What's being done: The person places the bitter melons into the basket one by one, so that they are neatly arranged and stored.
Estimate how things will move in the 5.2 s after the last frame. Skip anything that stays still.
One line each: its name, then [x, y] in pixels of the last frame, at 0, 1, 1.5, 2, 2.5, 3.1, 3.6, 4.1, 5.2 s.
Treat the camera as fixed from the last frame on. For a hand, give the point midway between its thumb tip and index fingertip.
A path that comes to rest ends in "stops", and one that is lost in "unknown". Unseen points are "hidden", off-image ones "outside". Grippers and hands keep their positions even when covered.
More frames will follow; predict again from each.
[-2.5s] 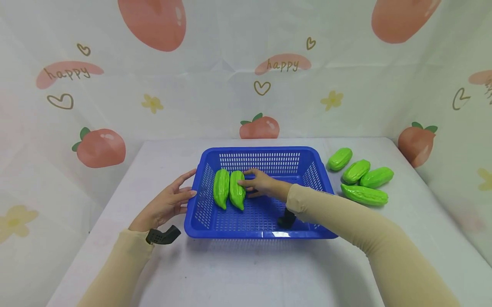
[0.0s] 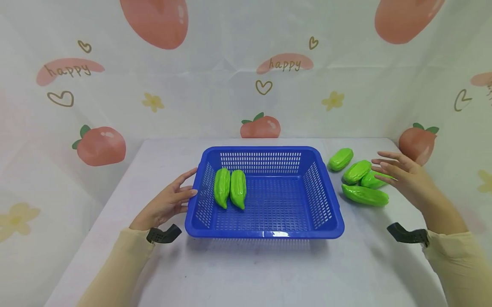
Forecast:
green bitter melon: [366, 195] [366, 195] [366, 196] [365, 195] [367, 195] [372, 192] [374, 181] [380, 163] [301, 151]
right hand: [381, 162] [391, 198] [376, 199] [372, 199] [377, 199] [386, 192] [390, 177] [399, 153] [309, 134]

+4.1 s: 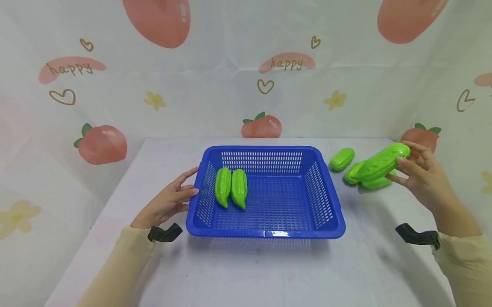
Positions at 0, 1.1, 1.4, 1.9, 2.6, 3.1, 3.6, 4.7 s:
green bitter melon: [381, 163] [302, 150] [286, 159] [270, 171] [262, 185] [259, 187] [256, 188] [254, 187]
right hand: [401, 153] [311, 133] [290, 141] [273, 153] [260, 168] [256, 171] [254, 171] [252, 174]

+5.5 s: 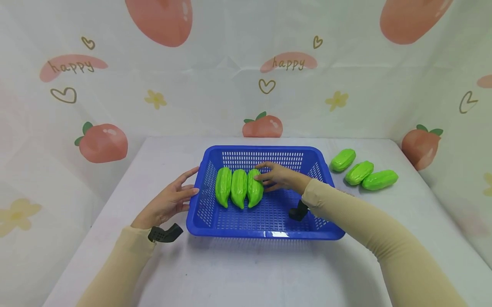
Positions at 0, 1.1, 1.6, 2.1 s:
right hand: [253, 174] [259, 162] [285, 135] [338, 121]

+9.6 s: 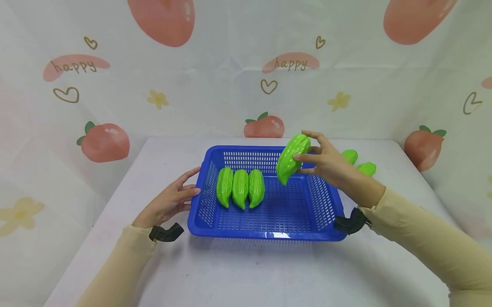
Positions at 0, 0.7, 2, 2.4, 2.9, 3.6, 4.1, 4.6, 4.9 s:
green bitter melon: [293, 159] [282, 178] [275, 188] stops
right hand: [299, 143] [283, 163] [272, 177] stops

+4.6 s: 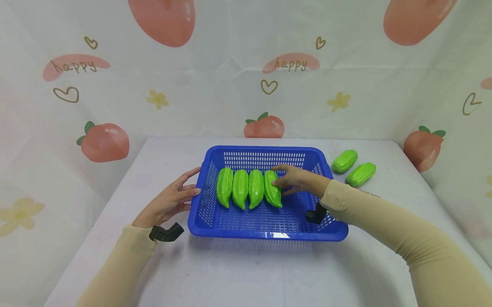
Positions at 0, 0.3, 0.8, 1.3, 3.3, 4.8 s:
right hand: [270, 177] [270, 177] [273, 173] [275, 164] [376, 157] [366, 165]

